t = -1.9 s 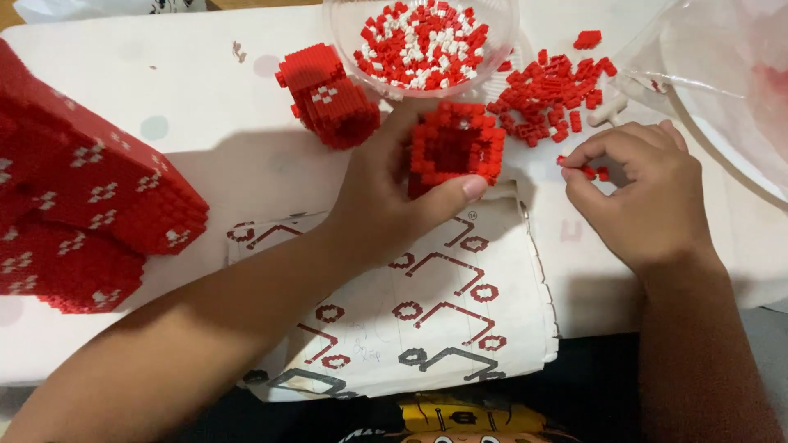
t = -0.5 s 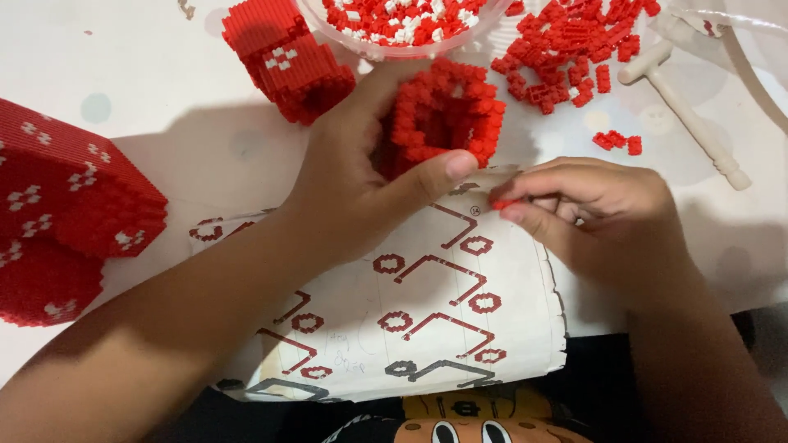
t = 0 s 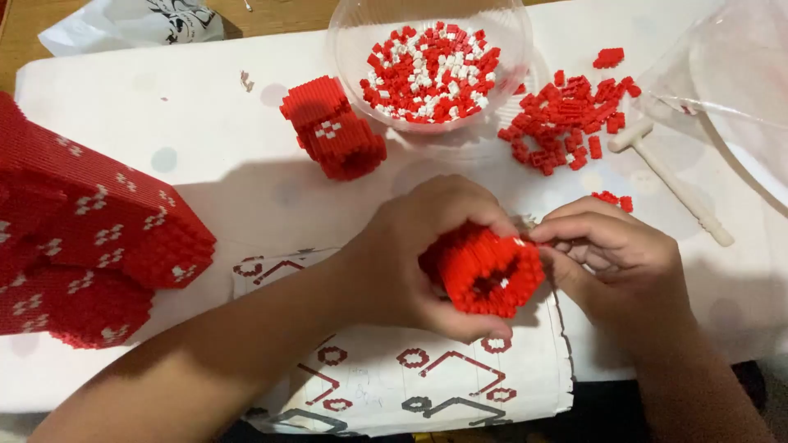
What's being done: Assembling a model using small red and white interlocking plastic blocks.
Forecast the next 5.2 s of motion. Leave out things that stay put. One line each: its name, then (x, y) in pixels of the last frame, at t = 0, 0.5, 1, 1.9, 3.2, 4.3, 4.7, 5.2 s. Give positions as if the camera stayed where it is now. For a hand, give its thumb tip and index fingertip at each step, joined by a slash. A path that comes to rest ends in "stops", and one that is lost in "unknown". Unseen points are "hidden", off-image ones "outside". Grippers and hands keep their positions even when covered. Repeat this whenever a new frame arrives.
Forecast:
hollow red block model section: (484, 271) (464, 239) (457, 253) (450, 249) (467, 331) (452, 256) (454, 238) (422, 195)
small red block: (524, 257) (548, 267) (501, 219) hidden hidden hidden hidden hidden
left hand: (507, 340)/(504, 233) (489, 300)/(473, 201) (490, 319)/(501, 218) (486, 318)/(493, 223) (493, 341)/(514, 288) (511, 288)/(492, 215) (477, 252)/(477, 192) (476, 226)/(444, 161)
right hand: (538, 255)/(533, 237) (545, 263)/(562, 244) (511, 215)/(518, 204) (498, 222)/(500, 230) (497, 361)/(495, 309) (555, 286)/(551, 200) (459, 235)/(439, 208) (413, 151)/(464, 154)

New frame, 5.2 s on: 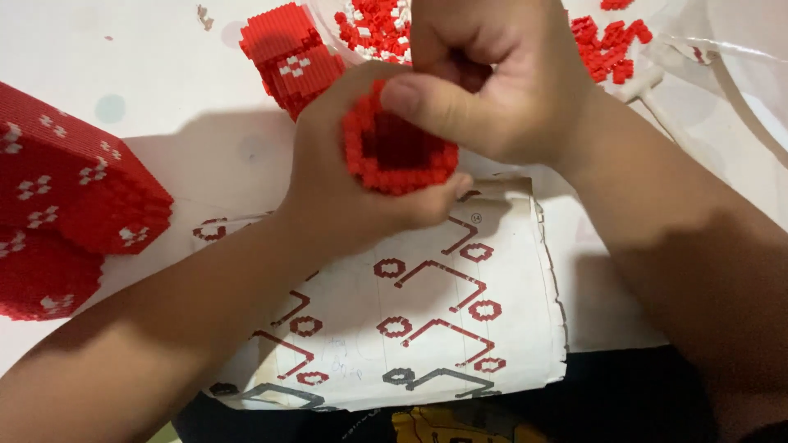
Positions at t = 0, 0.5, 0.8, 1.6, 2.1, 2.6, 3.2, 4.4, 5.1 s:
hollow red block model section: (399, 141) (414, 171) (414, 175) (401, 120) (403, 130) (402, 131) (440, 171) (386, 133) (399, 137)
left hand: (462, 178)/(425, 99) (475, 205)/(446, 128) (467, 199)/(460, 118) (455, 150)/(421, 155) (470, 158)/(435, 126) (443, 158)/(428, 139) (485, 242)/(472, 114) (470, 190)/(421, 81) (476, 197)/(424, 102)
right hand: (388, 85)/(449, 94) (413, 132)/(494, 127) (425, 134)/(485, 138) (579, 40)/(566, 32) (572, 75)/(559, 73) (619, 92)/(649, 82) (632, 94)/(650, 97) (449, 136)/(459, 101) (437, 144)/(439, 77)

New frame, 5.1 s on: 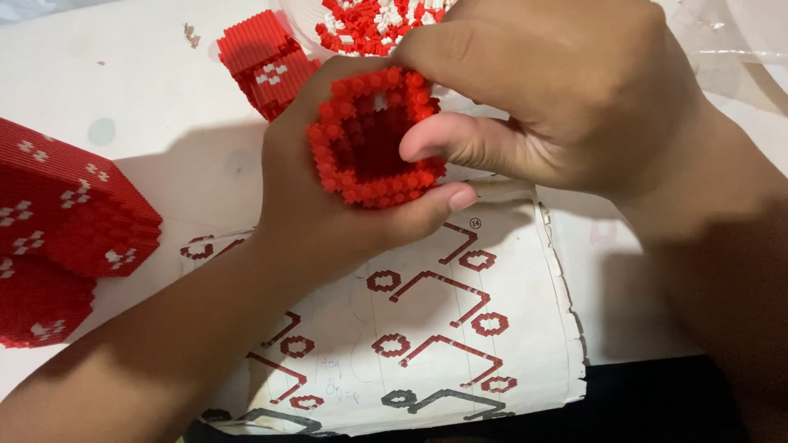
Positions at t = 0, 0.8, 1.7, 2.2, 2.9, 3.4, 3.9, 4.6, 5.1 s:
hollow red block model section: (376, 138) (370, 165) (365, 160) (369, 159) (370, 156) (374, 157) (382, 158) (444, 255) (456, 246)
long thin red block: (419, 95) hidden (416, 118) (409, 121) (409, 121) (405, 120) (412, 119) (412, 152) (434, 136)
left hand: (464, 197)/(400, 98) (392, 141)/(421, 105) (317, 106)/(399, 82) (323, 106)/(399, 82) (320, 103)/(395, 75) (330, 107)/(395, 80) (343, 109)/(408, 84) (426, 249)/(406, 78) (409, 190)/(415, 101)
right hand: (413, 141)/(415, 71) (406, 174)/(373, 73) (408, 157)/(423, 77) (402, 155)/(415, 81) (397, 150)/(412, 82) (396, 144)/(405, 81) (404, 149)/(412, 87) (432, 180)/(400, 142) (463, 145)/(401, 113)

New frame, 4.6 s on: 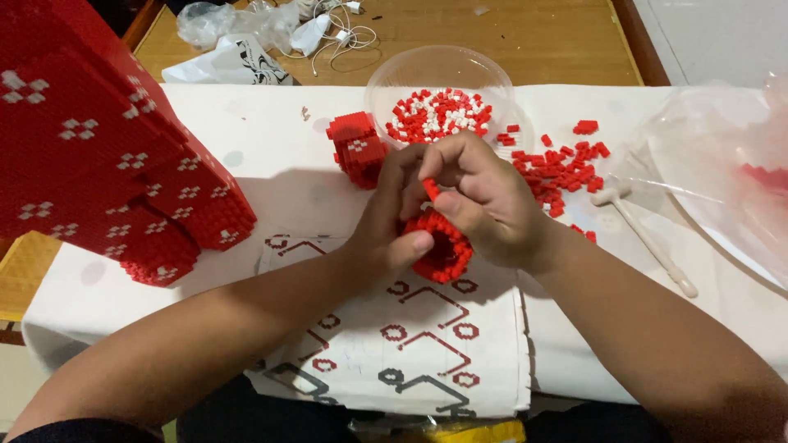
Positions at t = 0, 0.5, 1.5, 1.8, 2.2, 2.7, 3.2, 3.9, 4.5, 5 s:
hollow red block model section: (438, 246) (446, 247) (441, 225) (441, 221) (442, 221) (445, 218) (446, 218) (449, 221) (491, 180) (461, 196)
large red block figure with white flowers: (98, 148) (98, 148) (86, 135) (82, 133) (85, 106) (94, 78) (90, 76) (124, 87) stops
long thin red block: (431, 188) (443, 183) (439, 193) (440, 188) (442, 187) (442, 185) (443, 187) (450, 188) (551, 117) (517, 168)
left hand: (429, 236)/(435, 157) (427, 210)/(438, 170) (148, 215)/(94, 167) (140, 199)/(63, 156) (138, 164)/(67, 131) (131, 112)/(65, 91) (134, 115)/(78, 100) (286, 240)/(260, 188) (463, 220)/(454, 141) (464, 206)/(463, 156)
right hand: (438, 200)/(426, 184) (453, 186)/(429, 172) (439, 207)/(438, 184) (443, 202)/(442, 180) (441, 202)/(440, 178) (442, 199)/(440, 176) (443, 202)/(440, 176) (449, 204)/(446, 176) (564, 120)/(542, 105) (524, 183)/(528, 150)

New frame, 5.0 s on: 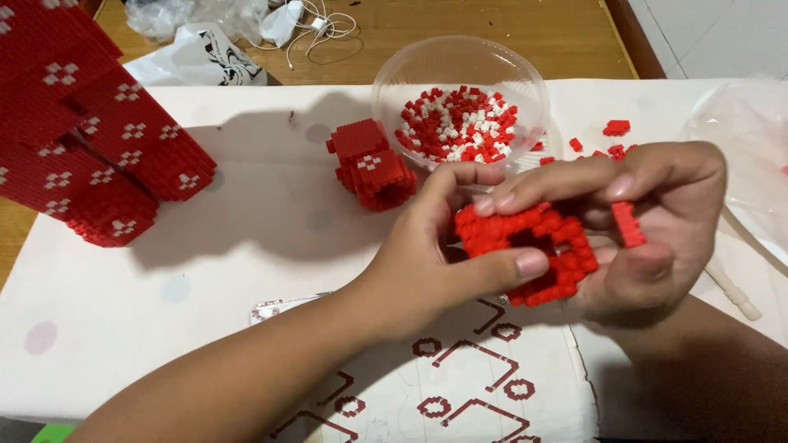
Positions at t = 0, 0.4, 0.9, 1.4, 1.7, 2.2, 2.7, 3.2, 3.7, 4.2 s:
hollow red block model section: (527, 250) (526, 242) (501, 233) (463, 235) (460, 233) (458, 232) (459, 230) (463, 231) (465, 232) (464, 243)
long thin red block: (628, 224) (633, 199) (569, 174) (507, 217) (503, 215) (499, 215) (499, 211) hidden hidden hidden
left hand: (531, 263)/(508, 186) (518, 261)/(503, 188) (497, 240)/(512, 196) (479, 219)/(486, 186) (470, 211)/(485, 184) (459, 200)/(482, 183) (462, 201)/(482, 182) (490, 219)/(487, 185) (491, 223)/(487, 184) (494, 254)/(488, 200)
right hand: (664, 259)/(628, 191) (674, 226)/(631, 168) (579, 189)/(563, 150) (490, 245)/(510, 197) (493, 237)/(511, 196) (486, 238)/(504, 192) (479, 228)/(503, 192) (502, 242)/(506, 188) (510, 248)/(511, 191) (514, 277)/(512, 223)

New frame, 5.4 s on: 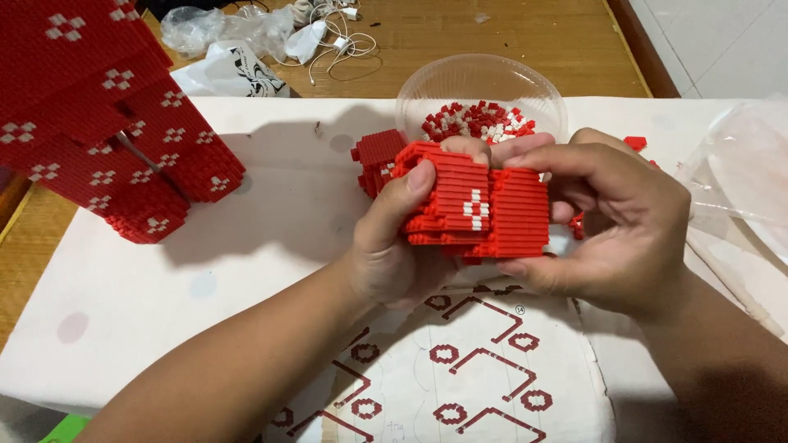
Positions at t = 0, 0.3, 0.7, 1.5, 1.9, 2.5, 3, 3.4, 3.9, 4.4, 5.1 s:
hollow red block model section: (474, 207) (478, 206) (505, 182) (493, 218) (490, 214) (496, 221) (501, 241) (501, 238) (499, 229) (498, 218) (485, 219)
long thin red block: hidden hidden hidden (602, 158) (572, 224) (555, 247) hidden hidden hidden hidden hidden
left hand: (426, 167)/(479, 170) (435, 173)/(489, 165) (452, 168)/(517, 156) (539, 241)/(510, 175) (536, 250)/(502, 172) (536, 278)/(517, 179) (535, 266)/(549, 223) (536, 254)/(549, 213) (526, 263)/(542, 202) (536, 273)/(532, 187) (520, 218)/(513, 177)
right hand: (499, 273)/(523, 165) (508, 272)/(530, 160) (522, 245)/(558, 147) (598, 168)/(625, 127) (567, 246)/(586, 224) (540, 275)/(564, 231) (555, 324)/(568, 286) (551, 316)/(545, 265) (540, 309)/(544, 248) (540, 285)/(541, 226) (538, 253)/(551, 202)

